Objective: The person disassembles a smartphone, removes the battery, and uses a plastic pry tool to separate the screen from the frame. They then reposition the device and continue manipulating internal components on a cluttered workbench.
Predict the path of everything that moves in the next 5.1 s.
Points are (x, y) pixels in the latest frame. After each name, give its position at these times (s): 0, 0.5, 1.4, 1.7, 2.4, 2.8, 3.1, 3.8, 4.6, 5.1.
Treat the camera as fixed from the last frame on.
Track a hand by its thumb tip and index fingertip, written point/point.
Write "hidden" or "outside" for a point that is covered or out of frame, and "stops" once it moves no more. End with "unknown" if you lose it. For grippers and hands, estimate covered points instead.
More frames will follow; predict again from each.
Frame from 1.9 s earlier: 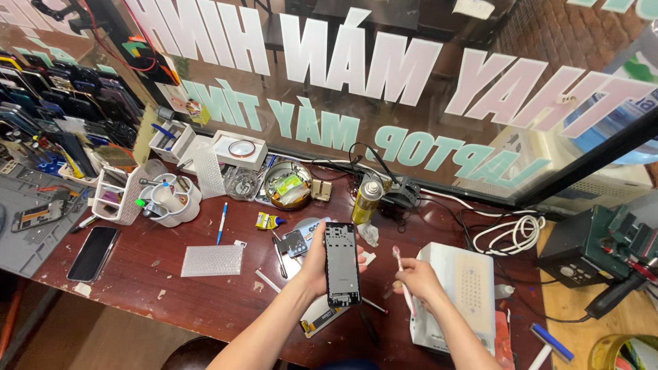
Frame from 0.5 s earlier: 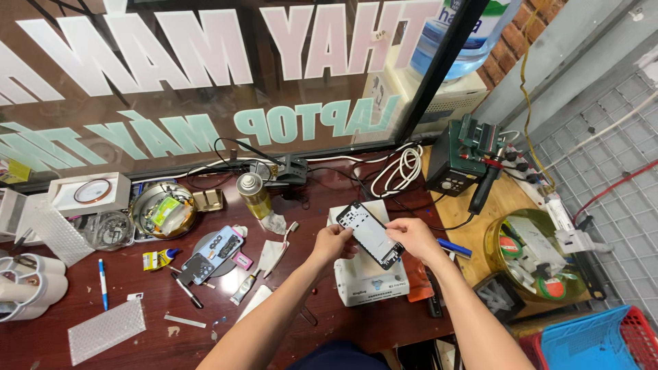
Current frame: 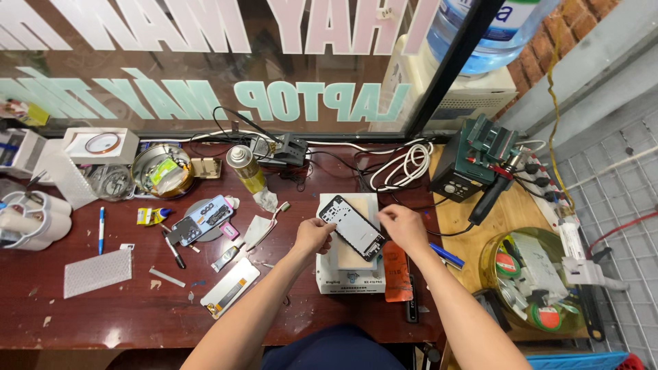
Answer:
black and silver smartphone frame: (352, 227) (358, 223) (358, 223) (358, 223) (358, 223) (358, 223) (358, 223) (353, 222) (341, 231) (338, 226)
orange plastic film sheet: (397, 272) (402, 260) (290, 232) (289, 196) (296, 203) stops
thin flat pry tool: (167, 276) (167, 276) (182, 279) (185, 275) (166, 270) (170, 236) (241, 200) (383, 213) (392, 225) (386, 226)
left hand: (335, 224)/(329, 231) (271, 264)/(272, 267) (167, 270)/(159, 273) (166, 266)/(166, 267) (173, 275)/(153, 255) (174, 235)/(171, 237) (227, 237)/(227, 214) (317, 206)/(313, 200) (306, 225)/(310, 220) (304, 213)/(307, 206)
right hand: (381, 216)/(384, 214) (402, 259)/(409, 233) (290, 220)/(294, 216) (292, 192)/(297, 190) (238, 238)/(237, 228) (204, 241)/(211, 249) (252, 212)/(248, 209) (379, 217)/(380, 209) (378, 244)/(374, 234) (372, 244)/(370, 234)

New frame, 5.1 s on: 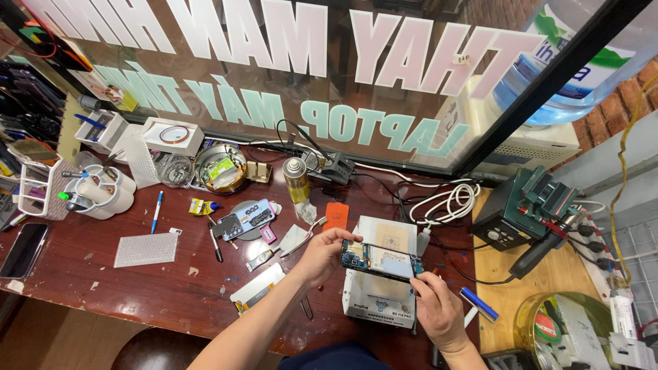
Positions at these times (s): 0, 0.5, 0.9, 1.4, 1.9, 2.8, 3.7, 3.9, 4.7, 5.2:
black and silver smartphone frame: (381, 261) (384, 258) (380, 261) (386, 265) (394, 268) (390, 273) (387, 275) (389, 274) (387, 271) (378, 263)
thin flat pry tool: (435, 273) (434, 274) (433, 273) (433, 273) (437, 264) (429, 263) (421, 279) (422, 277) (416, 269) (387, 251)
left hand: (351, 241)/(354, 234) (363, 252)/(356, 231) (360, 256)/(352, 237) (367, 253)/(359, 242) (366, 260)/(370, 254) (394, 301)/(401, 277) (381, 298)/(398, 278) stops
right hand: (416, 288)/(416, 278) (416, 289)/(408, 277) (412, 291)/(404, 276) (416, 286)/(410, 270) (422, 265)/(421, 264) (430, 274)/(429, 260) (425, 287)/(421, 275) (428, 285)/(423, 273) (420, 274)/(416, 268) (393, 256)/(388, 250)

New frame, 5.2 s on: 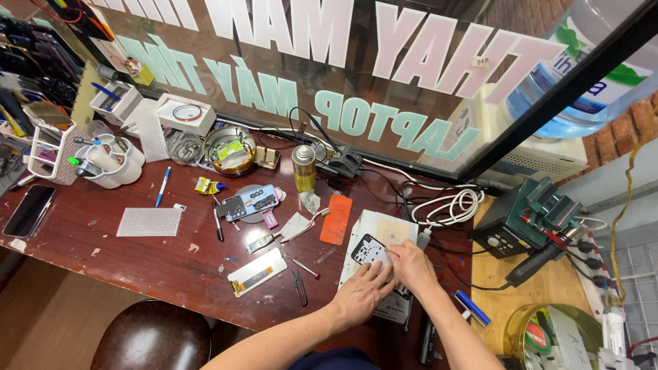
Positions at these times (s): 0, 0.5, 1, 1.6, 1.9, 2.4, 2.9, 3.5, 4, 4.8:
black and silver smartphone frame: (376, 259) (373, 260) (377, 263) (377, 263) (377, 263) (387, 266) (391, 267) (381, 264) (370, 257) (376, 267)
thin flat pry tool: (387, 248) (368, 236) (372, 239) (364, 243) (389, 252) (425, 275) (423, 274) (392, 255) (368, 237) (362, 244)
left hand: (378, 297)/(395, 278) (378, 294)/(393, 276) (365, 260)/(361, 251) (316, 244)/(311, 249) (312, 236)/(306, 252) (350, 262)/(353, 252) (387, 293)/(396, 277) (384, 291)/(393, 276) (379, 289)/(386, 276) (362, 235)/(361, 239)
right hand: (392, 253)/(387, 247) (371, 239)/(370, 235) (377, 244)/(378, 237) (367, 250)/(368, 244) (392, 259)/(394, 251) (430, 280)/(429, 270) (427, 281)/(425, 272) (398, 259)/(394, 253) (373, 239)/(370, 235) (366, 248)/(367, 242)

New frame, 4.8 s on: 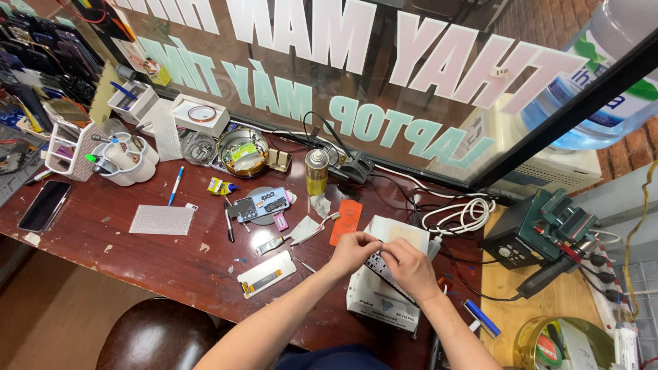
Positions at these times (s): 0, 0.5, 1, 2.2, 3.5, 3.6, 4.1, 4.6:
black and silver smartphone frame: (386, 273) (386, 273) (386, 273) (419, 268) (401, 279) (401, 278) (396, 277) (396, 279)
thin flat pry tool: (379, 248) (411, 258) (457, 289) (458, 281) (451, 259) (451, 266) (431, 280) (429, 281)
left hand: (378, 239)/(376, 242) (328, 239)/(320, 246) (338, 241)/(342, 227) (404, 282)/(417, 240) (400, 301)/(390, 268) (402, 303)/(394, 264) (407, 297)/(412, 279) (410, 298)/(415, 278)
right hand: (383, 252)/(384, 246) (414, 265)/(415, 257) (458, 295)/(460, 288) (455, 283)/(455, 278) (444, 257)/(445, 263) (454, 267)/(451, 265) (434, 288)/(432, 278) (433, 287)/(430, 280)

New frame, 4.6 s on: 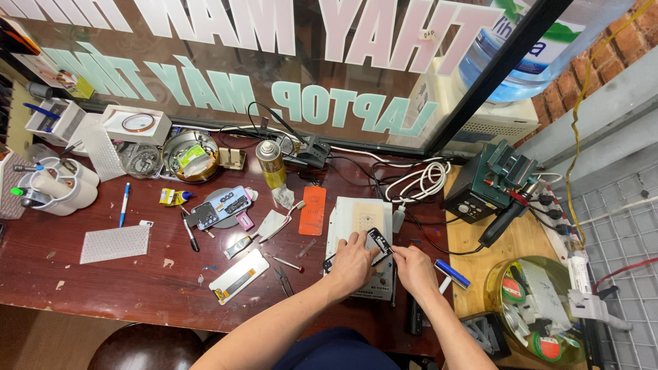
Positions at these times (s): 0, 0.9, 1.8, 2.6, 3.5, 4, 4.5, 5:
thin flat pry tool: (392, 249) (379, 232) (374, 226) (348, 234) (359, 234) (368, 238) (394, 240) (383, 268)
left hand: (374, 269)/(377, 250) (369, 267)/(374, 252) (370, 269)/(374, 251) (350, 229)/(347, 231) (282, 239)/(282, 236) (284, 239)/(281, 239) (288, 233)/(284, 223) (350, 241)/(346, 236)
right hand: (395, 254)/(393, 248) (382, 236)/(381, 234) (380, 229)/(375, 225) (353, 233)/(352, 227) (363, 241)/(362, 233) (371, 245)/(372, 237) (392, 243)/(396, 236) (376, 269)/(370, 272)

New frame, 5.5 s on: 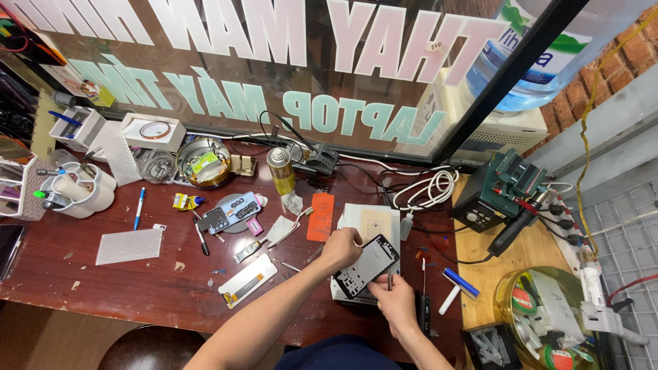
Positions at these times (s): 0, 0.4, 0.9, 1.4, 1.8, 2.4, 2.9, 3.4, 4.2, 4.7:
black and silver smartphone frame: (366, 266) (371, 253) (371, 259) (375, 261) (374, 260) (370, 257) (359, 250) (357, 251) (362, 253) (366, 257)
thin flat pry tool: (391, 281) (395, 251) (404, 245) (409, 268) (408, 268) (395, 257) (364, 235) (354, 228) (350, 226) (376, 235)
left hand: (357, 250)/(358, 242) (357, 253)/(355, 253) (368, 271)/(365, 263) (387, 293)/(382, 270) (387, 292)/(383, 269) (386, 290)/(383, 265) (382, 289)/(373, 271) (380, 288)/(373, 270) (380, 288)/(374, 268) (347, 233)/(345, 223)
right hand: (369, 284)/(376, 281) (393, 252)/(391, 244) (407, 252)/(404, 242) (412, 274)/(410, 265) (412, 273)/(409, 266) (398, 262)/(396, 257) (367, 238)/(366, 234) (358, 230)/(355, 227) (355, 229)/(352, 225) (371, 241)/(374, 231)

